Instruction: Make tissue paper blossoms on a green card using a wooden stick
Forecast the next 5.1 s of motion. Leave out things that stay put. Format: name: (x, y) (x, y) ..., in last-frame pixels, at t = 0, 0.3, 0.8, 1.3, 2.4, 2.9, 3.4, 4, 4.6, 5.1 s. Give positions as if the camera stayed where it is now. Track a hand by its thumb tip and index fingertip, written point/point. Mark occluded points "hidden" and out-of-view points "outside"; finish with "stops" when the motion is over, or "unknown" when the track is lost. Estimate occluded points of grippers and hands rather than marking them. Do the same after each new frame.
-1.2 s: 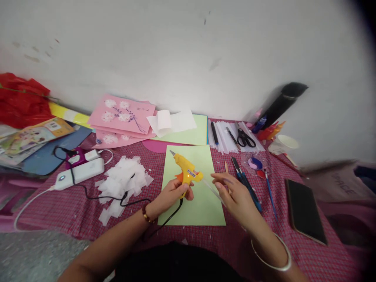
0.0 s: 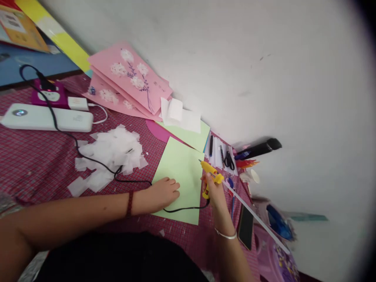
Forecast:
yellow hot glue gun: (210, 173) (206, 167) (206, 167) (205, 167) (207, 168) (205, 167) (197, 168) (180, 163) (177, 161) (177, 161)
left hand: (173, 198)/(172, 198) (171, 200)/(171, 199) (171, 199)/(171, 199) (171, 199)/(171, 199) (171, 198)/(171, 198) (171, 199)/(171, 198) (193, 196)/(200, 179) (178, 181)/(180, 174) (178, 176)/(174, 177) (177, 176)/(176, 177)
right hand: (207, 173)/(203, 179) (203, 167)/(202, 175) (202, 167)/(202, 174) (203, 166)/(202, 174) (203, 167)/(203, 176) (203, 167)/(200, 174) (198, 177)/(189, 169) (212, 205)/(190, 207) (197, 200)/(189, 212) (199, 198)/(192, 211)

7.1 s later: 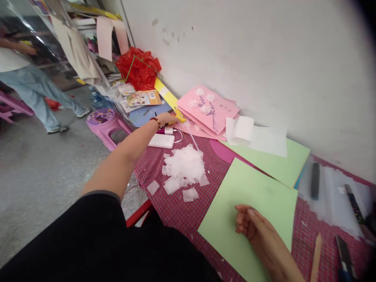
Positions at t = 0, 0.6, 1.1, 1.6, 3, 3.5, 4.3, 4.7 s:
flat wooden stick: (316, 259) (316, 259) (316, 259) (316, 259) (375, 243) (343, 200) (325, 190) (325, 201)
small white tissue square: (153, 187) (153, 187) (153, 187) (160, 178) (250, 172) (280, 176) (294, 186) (300, 186)
right hand: (247, 210)/(237, 209) (244, 212)/(236, 210) (220, 245)/(218, 239) (258, 273)/(251, 262) (352, 242)/(347, 239) (358, 200)/(331, 193) (304, 194)/(307, 195) (308, 193)/(309, 193)

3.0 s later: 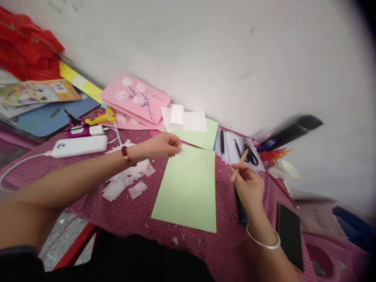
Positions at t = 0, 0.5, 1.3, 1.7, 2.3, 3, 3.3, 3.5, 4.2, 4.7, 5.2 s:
flat wooden stick: (240, 164) (229, 148) (221, 146) (223, 153) (223, 147) (221, 144) (220, 145) (219, 145) (217, 145) (217, 146) (220, 146)
small white tissue square: (179, 149) (203, 146) (209, 149) (212, 148) (203, 150) stops
left hand: (181, 154)/(179, 153) (203, 145)/(202, 146) (211, 149)/(208, 145) (209, 151)/(213, 147) (197, 150)/(198, 154) stops
right hand: (233, 169)/(232, 169) (233, 146)/(225, 146) (215, 153)/(216, 152) (216, 151)/(217, 151) (224, 148)/(219, 148) (224, 141)/(218, 144) (223, 140)/(217, 144) (223, 140)/(216, 145) (220, 141)/(215, 145) (219, 140)/(214, 145) (224, 140)/(219, 145)

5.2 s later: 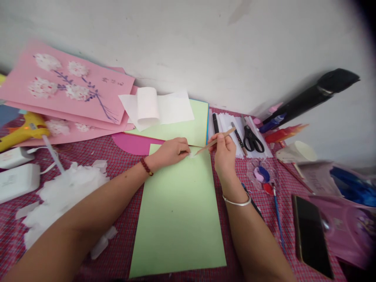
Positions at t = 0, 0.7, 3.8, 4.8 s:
flat wooden stick: (214, 142) (208, 143) (175, 197) (241, 166)
left hand: (187, 153)/(189, 156) (187, 153)/(188, 155) (105, 238)/(114, 230) (141, 171)/(140, 170)
right hand: (219, 133)/(212, 140) (211, 135)/(205, 142) (154, 188)/(155, 194) (245, 153)/(224, 158)

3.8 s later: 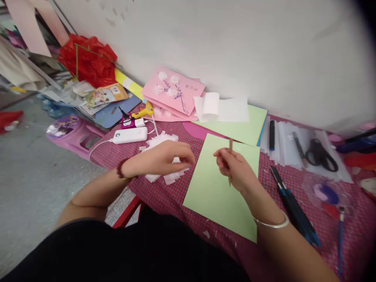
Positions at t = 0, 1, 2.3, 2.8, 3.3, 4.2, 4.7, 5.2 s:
flat wooden stick: (230, 161) (296, 158) (258, 144) (264, 141) (256, 140) (258, 141) (253, 141) (263, 140)
small white tissue square: hidden (208, 143) (234, 144) (238, 148) (237, 150) (236, 149) (237, 150) (240, 151)
left hand: (191, 163)/(193, 163) (205, 143)/(205, 142) (232, 141)/(232, 145) (233, 148)/(233, 152) (236, 149)/(234, 154) (228, 144)/(233, 145) (228, 144)/(233, 145) (232, 152)/(232, 154)
right hand: (218, 150)/(215, 157) (303, 147)/(278, 150) (252, 142)/(247, 141) (259, 137)/(257, 135) (250, 138)/(247, 136) (251, 138)/(247, 137) (246, 140)/(243, 139) (257, 136)/(252, 138)

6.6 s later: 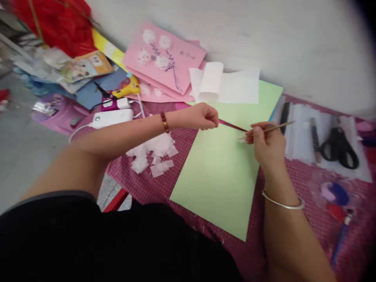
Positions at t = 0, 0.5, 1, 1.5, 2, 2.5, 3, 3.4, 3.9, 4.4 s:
flat wooden stick: (266, 130) (263, 131) (265, 131) (265, 131) (269, 131) (270, 131) (277, 129) (266, 128) (257, 130) (282, 126)
small white tissue square: hidden hidden hidden hidden (222, 130) (233, 140) (238, 138) stops
left hand: (211, 128)/(213, 130) (167, 166)/(174, 165) (172, 162)/(168, 161) (169, 162)/(167, 164) (218, 124)/(220, 126) (225, 141)/(226, 143) (229, 139)/(229, 142) (231, 140)/(231, 144) stops
right hand: (254, 127)/(251, 128) (251, 129)/(248, 130) (253, 129)/(249, 130) (253, 129)/(249, 130) (260, 126)/(255, 129) (262, 125)/(256, 128) (271, 122)/(263, 125) (260, 124)/(253, 125) (250, 127)/(245, 130) (274, 120)/(265, 123)

